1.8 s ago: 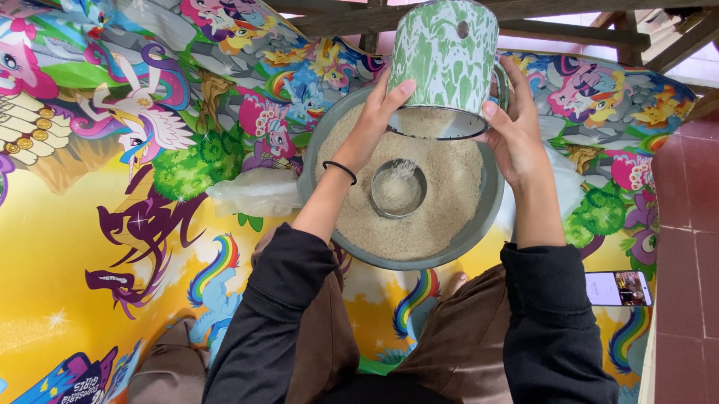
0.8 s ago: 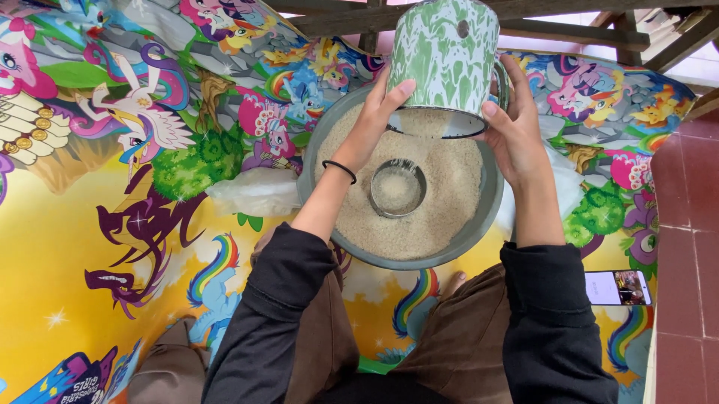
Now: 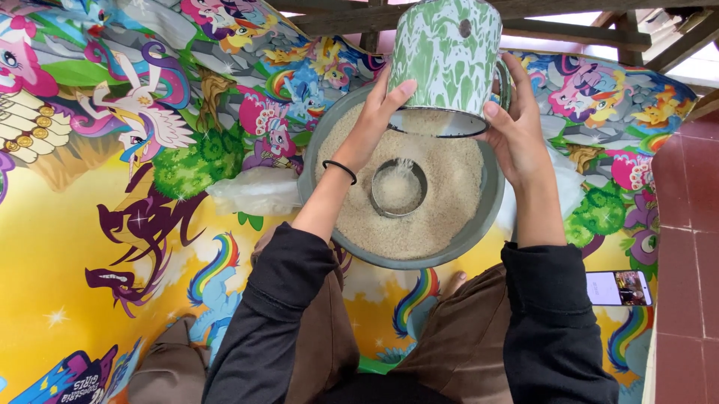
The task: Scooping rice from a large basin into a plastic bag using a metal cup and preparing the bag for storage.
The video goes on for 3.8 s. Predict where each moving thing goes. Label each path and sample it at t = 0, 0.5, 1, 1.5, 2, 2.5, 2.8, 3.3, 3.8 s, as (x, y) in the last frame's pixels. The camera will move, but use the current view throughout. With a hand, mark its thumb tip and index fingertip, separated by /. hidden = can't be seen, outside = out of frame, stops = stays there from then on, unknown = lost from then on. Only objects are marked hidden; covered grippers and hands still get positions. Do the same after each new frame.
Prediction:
left hand: (407, 87)/(404, 56) (406, 88)/(403, 56) (408, 89)/(404, 55) (409, 89)/(405, 54) (412, 92)/(405, 53) (413, 97)/(403, 52) (414, 97)/(404, 50) (418, 104)/(402, 49) (423, 113)/(401, 49)

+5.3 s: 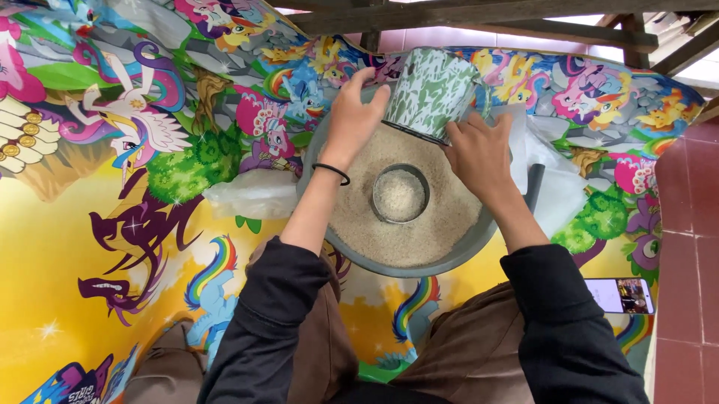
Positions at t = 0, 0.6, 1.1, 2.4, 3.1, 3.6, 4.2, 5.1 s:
green and white marbled enamel mug: (431, 95) (455, 147) (461, 175) (520, 117) (497, 111) (453, 100) (432, 124) (438, 115)
left hand: (384, 89)/(373, 70) (378, 118)/(360, 90) (383, 125)/(369, 101) (382, 162)/(377, 153) (397, 145)/(389, 134) (399, 78)/(415, 101) (402, 79)/(420, 100) (410, 91)/(405, 80)
right hand: (447, 143)/(454, 133) (456, 168)/(455, 180) (443, 200)/(460, 200) (567, 138)/(564, 137) (520, 132)/(526, 143) (481, 135)/(486, 150) (476, 133)/(479, 165) (501, 113)/(481, 103)

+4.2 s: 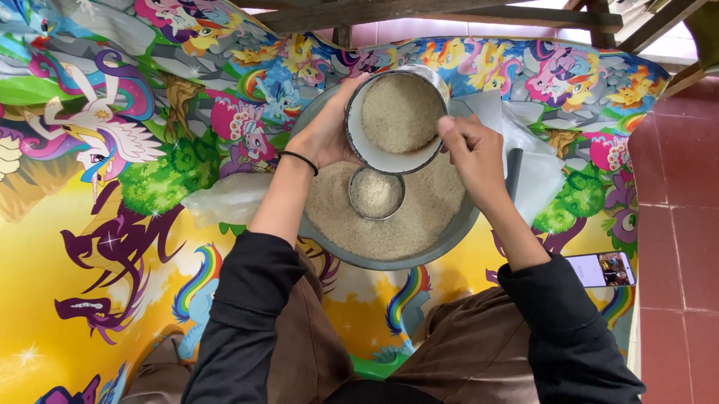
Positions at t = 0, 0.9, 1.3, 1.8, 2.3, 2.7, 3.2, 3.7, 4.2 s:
green and white marbled enamel mug: (398, 117) (402, 108) (400, 96) (401, 89) (402, 83) stops
left hand: (359, 73)/(385, 93) (369, 85)/(368, 74) (368, 86)/(362, 60) (365, 90)/(357, 53) (374, 92)/(357, 45) (373, 95)/(358, 43) (375, 97)/(360, 39) (376, 100)/(360, 39) (377, 102)/(360, 39)
right hand: (442, 123)/(449, 155) (463, 101)/(446, 92) (454, 104)/(444, 94) (448, 111)/(445, 87) (442, 118)/(451, 83) (442, 118)/(452, 80) (444, 123)/(455, 78) stops

